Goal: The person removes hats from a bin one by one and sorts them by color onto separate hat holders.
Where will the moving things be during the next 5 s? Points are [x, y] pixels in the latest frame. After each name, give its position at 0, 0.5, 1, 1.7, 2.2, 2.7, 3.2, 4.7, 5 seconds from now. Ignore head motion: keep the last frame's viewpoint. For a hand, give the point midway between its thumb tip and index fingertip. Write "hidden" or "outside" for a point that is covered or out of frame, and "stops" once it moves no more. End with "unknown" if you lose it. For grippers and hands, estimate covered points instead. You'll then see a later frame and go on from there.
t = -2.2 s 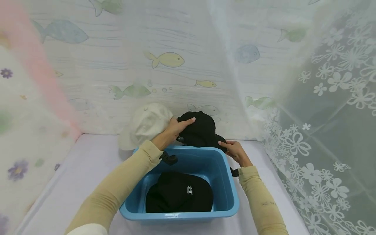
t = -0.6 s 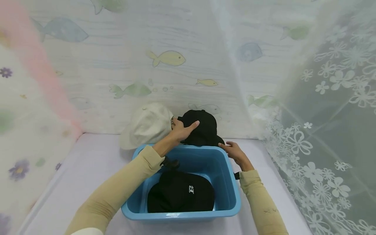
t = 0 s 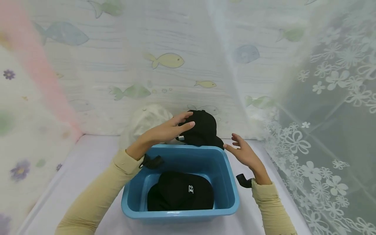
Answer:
black cap with white logo: [180, 192] [180, 192] [180, 192] [180, 194] [180, 195] [179, 193] [177, 192] [182, 178] [184, 173]
left hand: [190, 117] [164, 140] [148, 172] [143, 176] [143, 178] [143, 176] stops
right hand: [226, 139] [212, 154] [179, 172] [158, 195] [161, 197] [162, 192] [162, 189] [186, 163] [189, 158]

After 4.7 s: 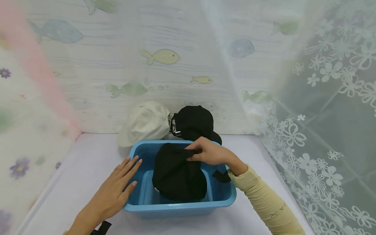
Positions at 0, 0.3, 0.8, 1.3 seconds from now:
black cap with white logo: [179, 173] [180, 167] [192, 142] [209, 118]
right hand: [183, 158] [186, 152] [199, 130] [216, 105]

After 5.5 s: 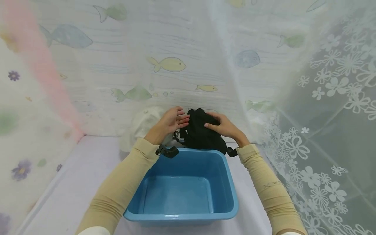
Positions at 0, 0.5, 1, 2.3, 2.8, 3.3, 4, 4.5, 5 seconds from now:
left hand: [182, 109] [185, 113] [185, 117] [187, 115] [185, 115] [185, 112] [189, 123] [188, 124] [186, 127]

